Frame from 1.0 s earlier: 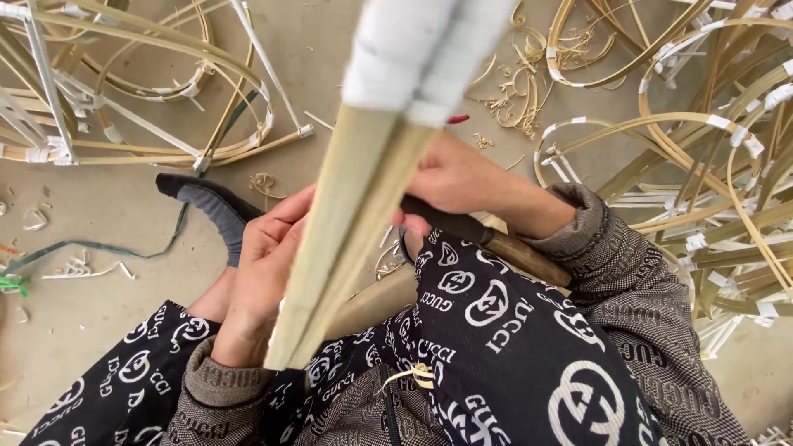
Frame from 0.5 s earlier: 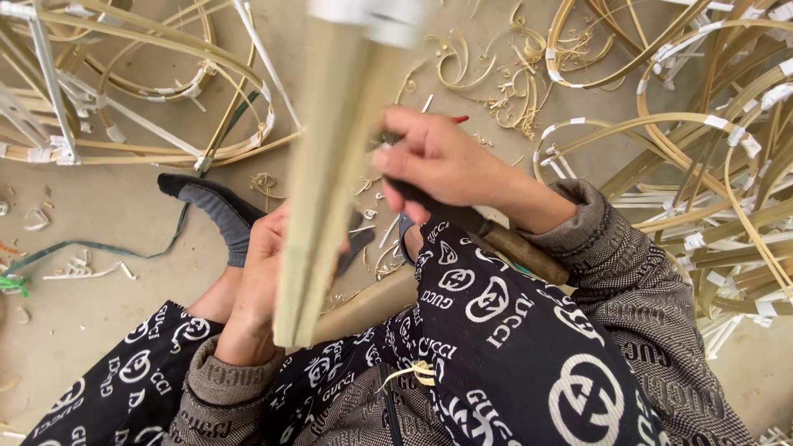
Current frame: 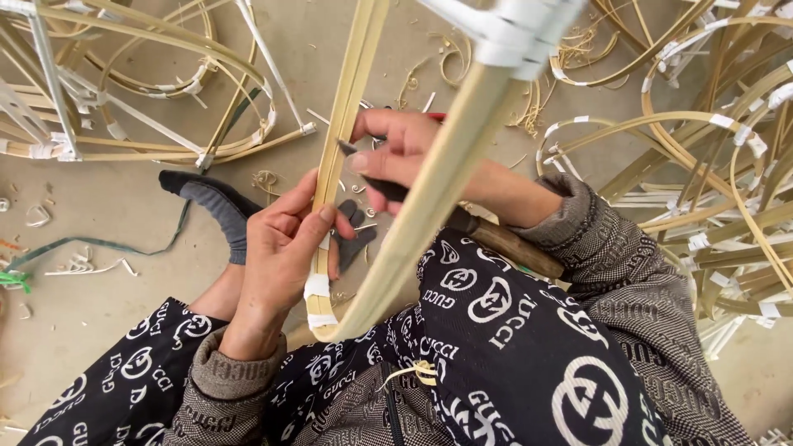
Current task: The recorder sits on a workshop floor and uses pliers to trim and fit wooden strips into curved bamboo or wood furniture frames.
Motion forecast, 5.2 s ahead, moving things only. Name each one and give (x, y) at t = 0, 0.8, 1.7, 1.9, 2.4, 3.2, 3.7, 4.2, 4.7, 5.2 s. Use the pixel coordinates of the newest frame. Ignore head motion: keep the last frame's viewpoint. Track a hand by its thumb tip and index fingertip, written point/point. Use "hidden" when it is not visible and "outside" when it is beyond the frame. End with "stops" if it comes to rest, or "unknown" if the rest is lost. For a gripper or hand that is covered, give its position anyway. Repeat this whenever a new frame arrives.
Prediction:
U-shaped bamboo frame with thick white crossbar: (403, 186) (490, 168) (493, 175) (492, 168) (504, 157) (447, 137) (434, 171) hidden hidden hidden
wooden-handled knife: (458, 219) (450, 226) (464, 222) (469, 215) (469, 212) (457, 178) (506, 151) (485, 137) stops
left hand: (331, 210)/(330, 164) (335, 223)/(334, 178) (344, 229)/(349, 183) (344, 227)/(353, 184) (337, 220)/(353, 183) (342, 219)/(358, 193) (373, 236)/(389, 214) (244, 222)/(196, 210) (394, 291)/(387, 271) (265, 147)/(211, 108)
right hand: (355, 163)/(336, 149) (351, 192)/(327, 163) (368, 208)/(343, 184) (373, 182)/(357, 159) (365, 186)/(338, 138) (387, 123)/(372, 103) (409, 138)/(399, 131) outside (384, 265)/(375, 253) (358, 320)/(347, 306)

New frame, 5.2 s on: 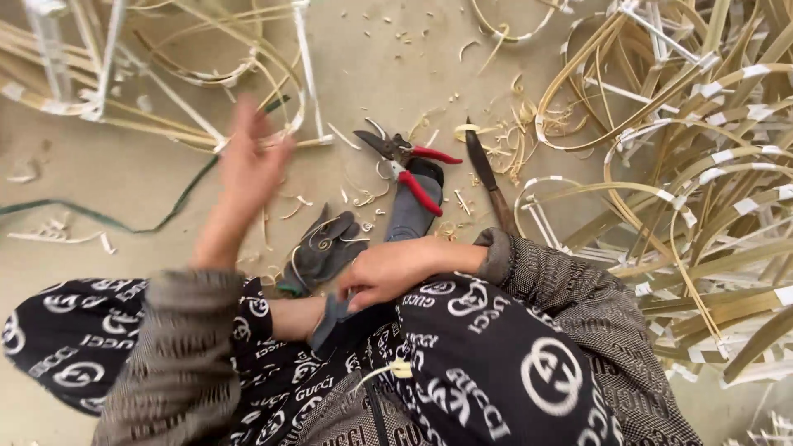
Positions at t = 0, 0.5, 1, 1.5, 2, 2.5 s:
curved bamboo frame with thin white crossbar: (180, 56) (196, 100) (345, 194) (379, 214) (374, 202) (337, 233)
left hand: (292, 140)/(252, 95) (255, 124)/(246, 95) (392, 242)/(385, 223) (400, 267)/(413, 235) (384, 254)/(379, 232) (357, 241)/(344, 189)
right hand: (354, 312)/(342, 300) (412, 167)/(413, 142) (444, 254)/(431, 239) (449, 259)/(437, 246) (464, 253)/(453, 241) (466, 235)/(455, 225)

